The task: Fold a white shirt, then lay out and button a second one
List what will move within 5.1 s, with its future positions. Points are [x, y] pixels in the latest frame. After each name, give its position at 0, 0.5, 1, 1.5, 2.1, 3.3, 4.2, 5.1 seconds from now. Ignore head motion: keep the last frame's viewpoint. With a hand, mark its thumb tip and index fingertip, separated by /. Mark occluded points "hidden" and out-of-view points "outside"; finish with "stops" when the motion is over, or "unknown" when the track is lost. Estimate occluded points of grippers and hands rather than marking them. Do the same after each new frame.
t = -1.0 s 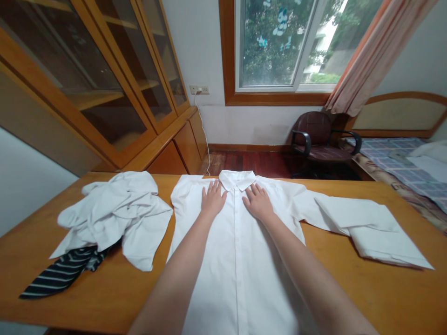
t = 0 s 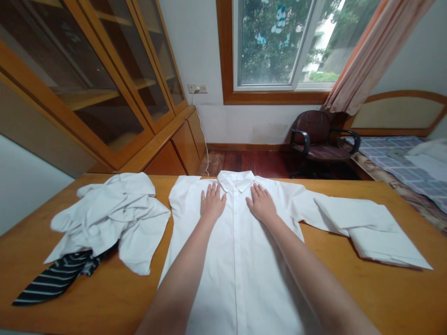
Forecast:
white button-up shirt: [235, 255] [235, 256] [234, 257] [236, 256] [237, 259] [234, 260] [236, 247] [243, 239]
right hand: [248, 199]/[252, 187] [272, 195]/[276, 185] [230, 209]/[233, 196] [232, 215]/[232, 200] [266, 227]/[264, 212] [268, 220]/[265, 208] [267, 221]/[264, 209] [266, 215]/[265, 203]

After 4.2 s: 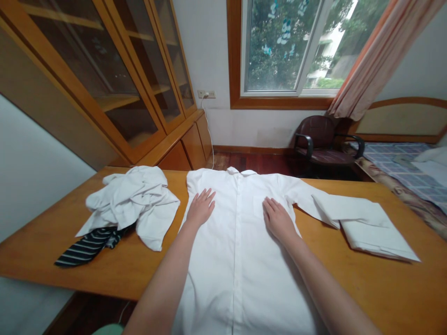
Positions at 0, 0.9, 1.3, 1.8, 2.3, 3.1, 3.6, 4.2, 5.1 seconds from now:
white button-up shirt: [237, 234] [243, 227] [240, 227] [241, 227] [239, 227] [241, 227] [242, 227] [240, 229] [239, 239]
left hand: [213, 202]/[216, 193] [223, 217]/[226, 205] [200, 214]/[204, 210] [183, 240]/[179, 244] [172, 240]/[172, 246] [177, 252]/[172, 244] [223, 224]/[224, 212] [211, 213]/[210, 203] [206, 229]/[205, 215]
right hand: [266, 212]/[263, 202] [265, 207]/[265, 197] [265, 216]/[263, 205] [266, 216]/[264, 206] [266, 215]/[264, 206] [282, 216]/[281, 209] [283, 222]/[282, 212] [277, 223]/[274, 219] [259, 219]/[260, 207]

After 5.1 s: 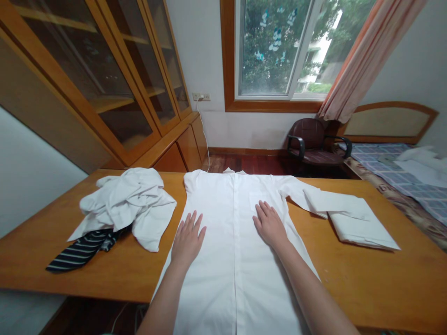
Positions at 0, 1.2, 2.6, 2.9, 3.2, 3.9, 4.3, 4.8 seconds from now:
white button-up shirt: [236, 237] [238, 244] [234, 246] stops
left hand: [204, 229]/[202, 215] [197, 242]/[205, 234] [215, 223]/[215, 209] [214, 228]/[213, 214] [212, 232]/[212, 219] [220, 194]/[216, 186] [221, 193]/[220, 186] [219, 192]/[213, 184]
right hand: [256, 217]/[256, 206] [271, 235]/[265, 228] [255, 225]/[256, 212] [255, 218]/[256, 208] [250, 205]/[252, 194] [260, 197]/[265, 188] [243, 195]/[245, 187] [258, 192]/[263, 183]

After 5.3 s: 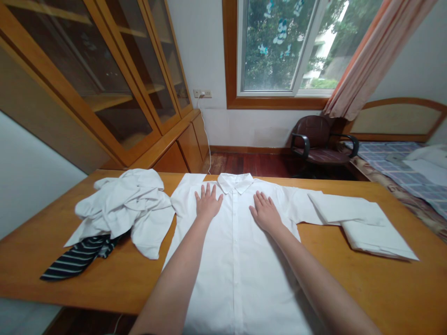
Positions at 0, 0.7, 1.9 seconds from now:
left hand: [221, 194]/[214, 185] [221, 195]/[214, 186] [232, 216]/[232, 203]
right hand: [253, 206]/[256, 195] [245, 206]/[247, 194] [262, 206]/[265, 195]

